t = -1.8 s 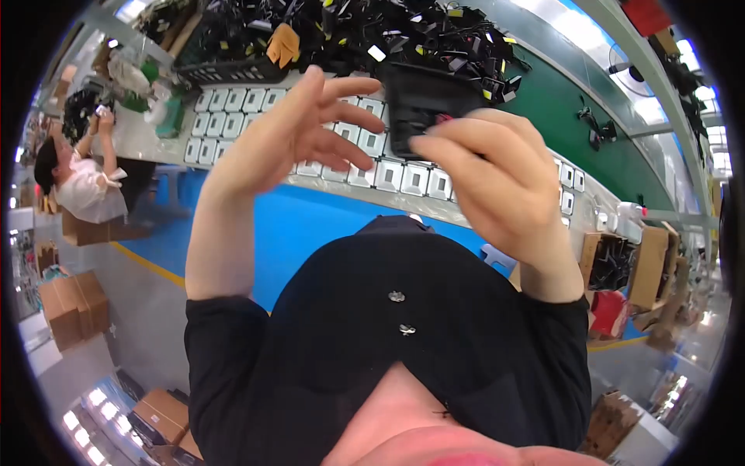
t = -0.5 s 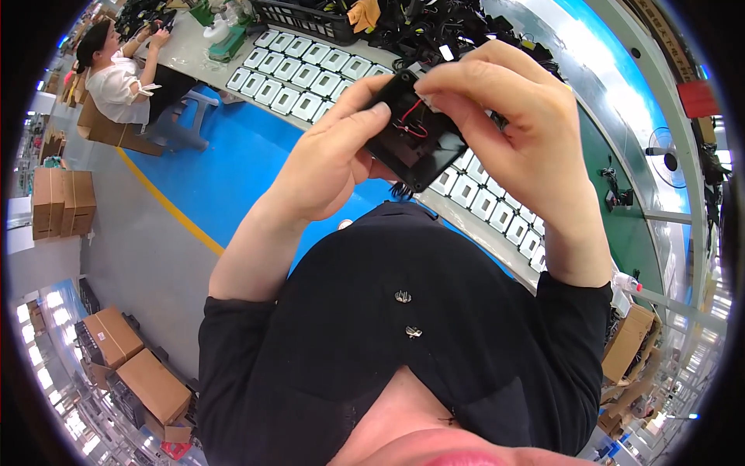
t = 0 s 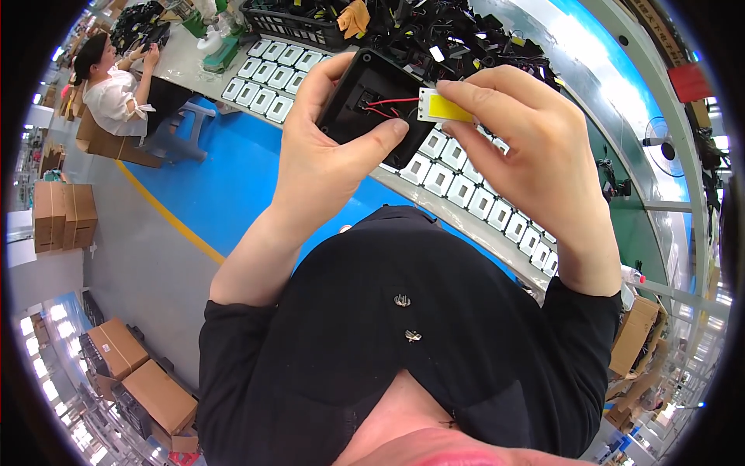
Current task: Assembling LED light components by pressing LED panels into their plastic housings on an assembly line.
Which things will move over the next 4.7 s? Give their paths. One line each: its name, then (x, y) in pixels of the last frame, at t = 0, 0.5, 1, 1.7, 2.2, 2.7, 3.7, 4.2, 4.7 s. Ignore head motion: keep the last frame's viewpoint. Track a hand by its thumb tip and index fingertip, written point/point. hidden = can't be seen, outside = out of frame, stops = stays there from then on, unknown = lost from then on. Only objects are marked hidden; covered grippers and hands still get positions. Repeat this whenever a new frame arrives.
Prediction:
black lamp housing with wired LED panel: (375, 108) (361, 115) (347, 121) (359, 140) (352, 133) (371, 141) (372, 157) (380, 156) (340, 159)
left hand: (398, 123)/(373, 64) (373, 105)/(361, 68) (365, 107)/(350, 71) (349, 186)/(348, 90) (333, 132)/(330, 78) (350, 145)/(355, 84) (346, 164)/(349, 101) (363, 157)/(368, 115) (314, 170)/(298, 125)
right hand: (465, 123)/(452, 90) (440, 156)/(421, 127) (427, 156)/(409, 129) (394, 174)/(372, 144) (418, 199)/(410, 171) (423, 189)/(412, 159) (394, 197)/(380, 155) (384, 155)/(376, 148) (348, 135)/(359, 153)

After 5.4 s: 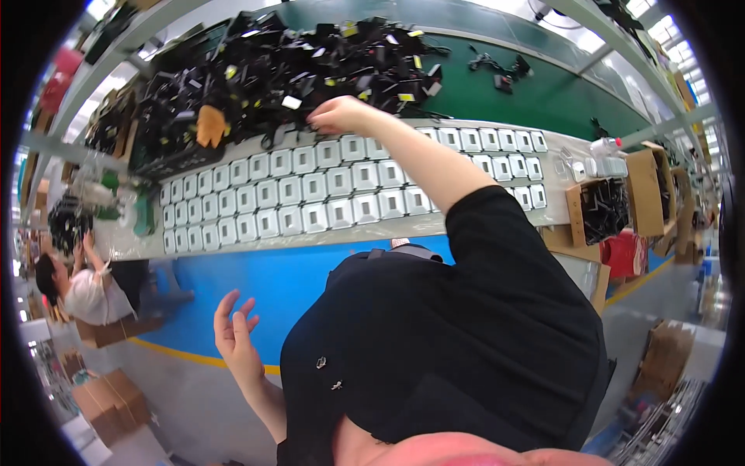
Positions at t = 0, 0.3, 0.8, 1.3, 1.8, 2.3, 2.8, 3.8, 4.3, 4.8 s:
black lamp housing with wired LED panel: (503, 83) (503, 83) (499, 82) (491, 72) (380, 106) (165, 307) (159, 357) (194, 379) (201, 392) (202, 403)
left hand: (236, 313)/(231, 294) (290, 259)/(286, 242) (339, 224)/(332, 210) (335, 215)/(332, 201) (354, 146)/(325, 73) (181, 267)/(185, 226) (181, 280)/(174, 245) (244, 333)/(201, 280) (253, 356)/(201, 287) (248, 366)/(200, 296)
right hand: (315, 125)/(314, 124) (481, 111)/(482, 106) (498, 90)/(502, 77) (492, 69)/(490, 70) (347, 79)/(337, 82) (208, 177)/(209, 168) (266, 289)/(238, 275) (270, 279)/(235, 301) (275, 296)/(228, 320) (275, 308)/(233, 329)

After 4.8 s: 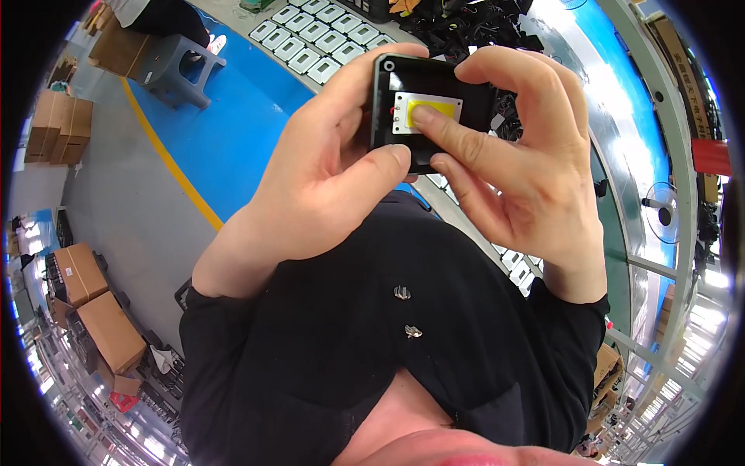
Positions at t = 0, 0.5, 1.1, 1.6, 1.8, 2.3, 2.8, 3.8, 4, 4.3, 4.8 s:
black lamp housing with wired LED panel: (431, 114) (426, 116) (425, 101) (387, 94) (363, 85) outside hidden hidden hidden hidden hidden
black lamp housing with wired LED panel: (605, 196) (605, 196) (605, 196) (605, 196) (605, 196) (605, 196) (605, 196) (605, 196) (585, 176) (585, 174) (418, 105)
left hand: (407, 159)/(420, 56) (406, 155)/(415, 54) (412, 110)/(414, 44) (381, 87)/(371, 53) (356, 77)/(344, 48) (278, 136)/(282, 100) (327, 139)/(330, 116) (448, 172)/(445, 156) (454, 164)/(452, 150) (446, 150)/(445, 143) (388, 63)/(441, 76)
right hand: (465, 149)/(432, 114) (460, 162)/(430, 117) (431, 103)/(415, 97) (398, 94)/(389, 95) (378, 77)/(367, 76) outside (502, 86)/(495, 82) (563, 167)/(571, 155) (566, 175)/(570, 172) (600, 159)/(601, 162) (533, 81)/(513, 73)

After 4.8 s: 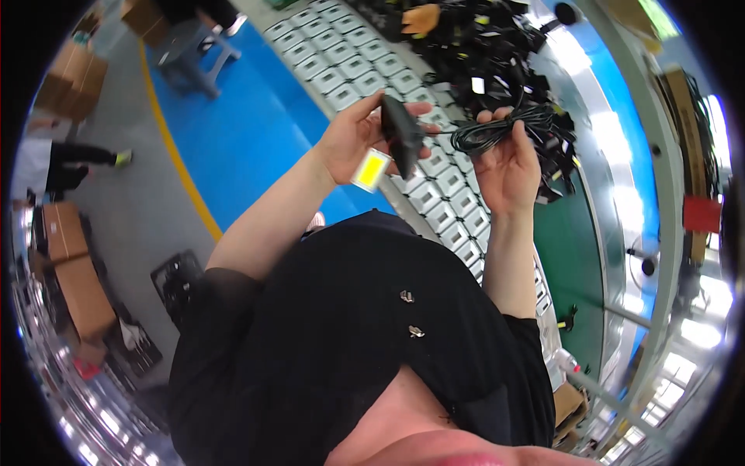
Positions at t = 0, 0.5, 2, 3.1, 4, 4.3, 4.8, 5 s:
black lamp housing with wired LED panel: (400, 135) (208, 131) (216, 171) (213, 174) (225, 127) (249, 137) hidden hidden
left hand: (379, 89)/(429, 109) (256, 106)/(271, 81) (287, 129)/(268, 89) (295, 185)/(305, 81) (296, 123)/(286, 85) (286, 147)/(282, 98) (232, 141)/(244, 115) (273, 139)/(285, 120)
right hand: (522, 123)/(502, 114) (337, 115)/(338, 86) (359, 158)/(348, 147) (355, 172)/(319, 146) (318, 128)/(324, 120) (325, 142)/(328, 146) outside (467, 118)/(466, 111)

